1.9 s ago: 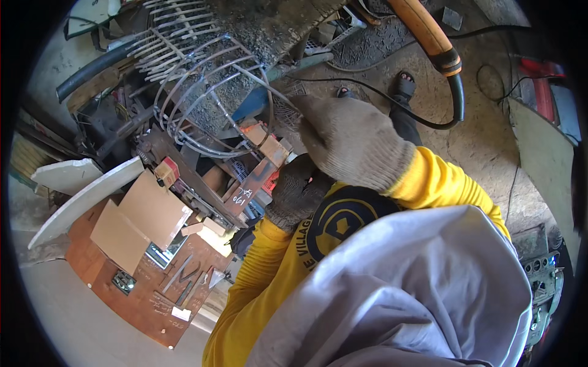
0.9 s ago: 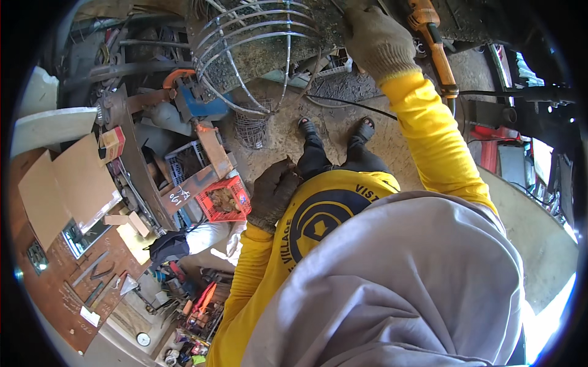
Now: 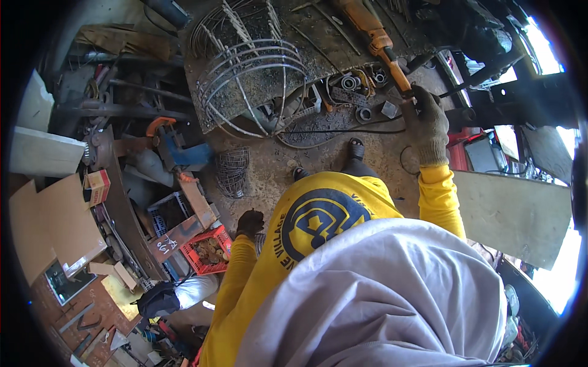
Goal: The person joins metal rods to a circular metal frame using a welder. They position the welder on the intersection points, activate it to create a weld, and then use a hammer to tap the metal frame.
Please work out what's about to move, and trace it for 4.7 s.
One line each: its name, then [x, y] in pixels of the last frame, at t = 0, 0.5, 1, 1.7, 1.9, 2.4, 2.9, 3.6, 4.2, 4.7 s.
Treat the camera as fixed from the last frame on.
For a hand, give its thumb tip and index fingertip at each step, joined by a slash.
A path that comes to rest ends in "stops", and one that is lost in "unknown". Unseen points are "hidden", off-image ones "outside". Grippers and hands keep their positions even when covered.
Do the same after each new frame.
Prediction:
orange angle grinder: [378, 39] [365, 47] [363, 48] [362, 45] [363, 45] [362, 40] [364, 37] [368, 27] [371, 34] [371, 34]
left hand: [262, 225]/[260, 223] [300, 218]/[297, 220] [316, 227]/[313, 230] [312, 221]/[310, 221] [312, 223]/[312, 225] [313, 218]/[310, 218] [305, 205]/[303, 204] [283, 226]/[281, 221] [279, 208]/[278, 206] [276, 230]/[272, 222]
right hand: [408, 103]/[414, 87] [399, 85]/[384, 85] [391, 74]/[375, 79] [382, 73]/[371, 75] [381, 73]/[372, 76] [381, 75]/[376, 80] [383, 72]/[382, 78] [387, 78]/[405, 55] [360, 154]/[362, 138] [386, 184]/[390, 182]

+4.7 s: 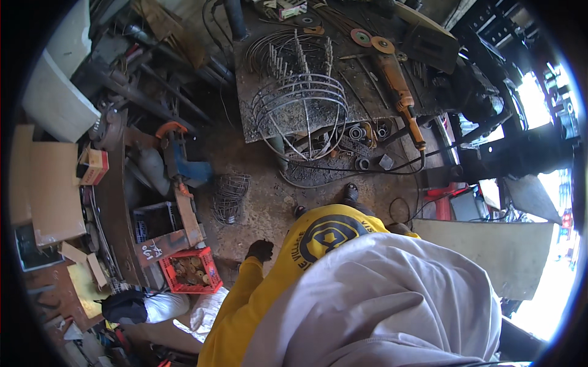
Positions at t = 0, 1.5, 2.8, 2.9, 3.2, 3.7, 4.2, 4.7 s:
curved metal rod: hidden hidden [291, 8] [288, 11] [319, 115] [312, 126] [304, 112] [306, 117]
left hand: [270, 258]/[268, 250] [271, 57]/[267, 55] [247, 23]/[248, 18] [243, 29]/[244, 24] [276, 115]/[275, 102] [272, 156]/[269, 148] [261, 141]/[254, 137] [252, 153]/[252, 140]
right hand: [383, 225]/[386, 224] [358, 240]/[359, 243] [356, 218]/[362, 217] [360, 207]/[366, 204] [356, 135]/[359, 121] [357, 138]/[353, 133] [350, 124]/[349, 120] [357, 131]/[357, 125]

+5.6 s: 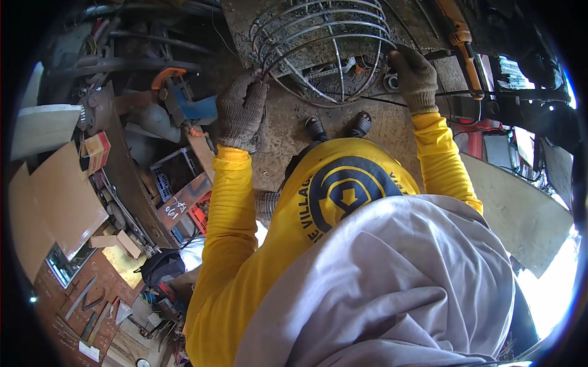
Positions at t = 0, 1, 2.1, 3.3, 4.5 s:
curved metal rod: [324, 38] [323, 37] [312, 30] [326, 38] [324, 36]
left hand: [263, 84]/[258, 72] [252, 80]/[249, 76] [244, 81]/[234, 73] [266, 79]/[258, 72] [264, 77]/[255, 72]
right hand: [391, 54]/[392, 48] [403, 65]/[396, 58] [381, 57]/[379, 54] [397, 52]/[396, 46] [393, 54]/[392, 49]

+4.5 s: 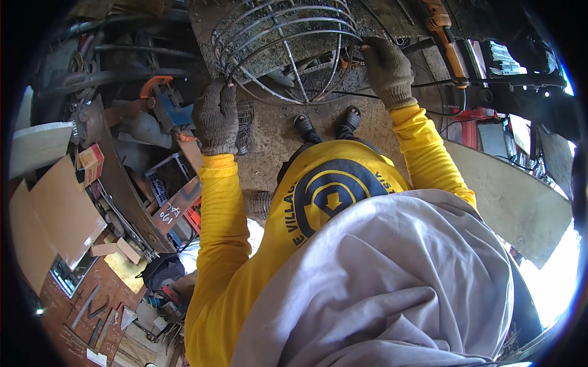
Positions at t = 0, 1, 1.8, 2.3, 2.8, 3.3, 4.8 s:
right hand: [365, 46]/[365, 41] [365, 47]/[364, 43] [365, 46]/[365, 40] [367, 47]/[366, 42] [391, 59]/[386, 54] [363, 47]/[363, 37] [365, 47]/[363, 41]

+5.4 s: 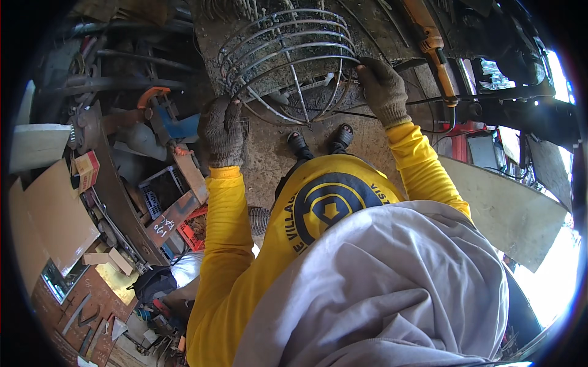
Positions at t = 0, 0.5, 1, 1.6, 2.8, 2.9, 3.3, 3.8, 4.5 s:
right hand: [361, 69]/[359, 63] [361, 69]/[360, 62] [360, 70]/[360, 62] [379, 77]/[378, 66] [360, 69]/[358, 61] [359, 69]/[359, 61] [359, 69]/[359, 60] [359, 69]/[358, 61] [369, 60]/[369, 50]

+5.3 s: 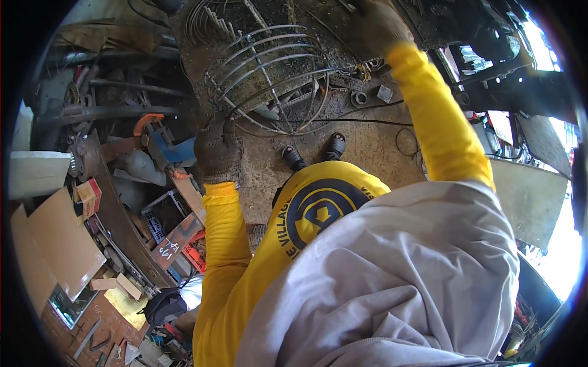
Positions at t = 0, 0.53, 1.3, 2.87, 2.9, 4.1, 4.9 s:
curved metal rod: [287, 80] [288, 79] [286, 78] [270, 78] [270, 79] [269, 75] [266, 76]
small white chalk piece: hidden hidden hidden [326, 66] [326, 66] [325, 63] [316, 51]
right hand: [357, 26]/[355, 15] [353, 11]/[353, 8] [356, 9]/[353, 4] [325, 68]/[325, 58] [325, 67]/[325, 57] [326, 64]/[328, 54] [320, 66]/[313, 49]

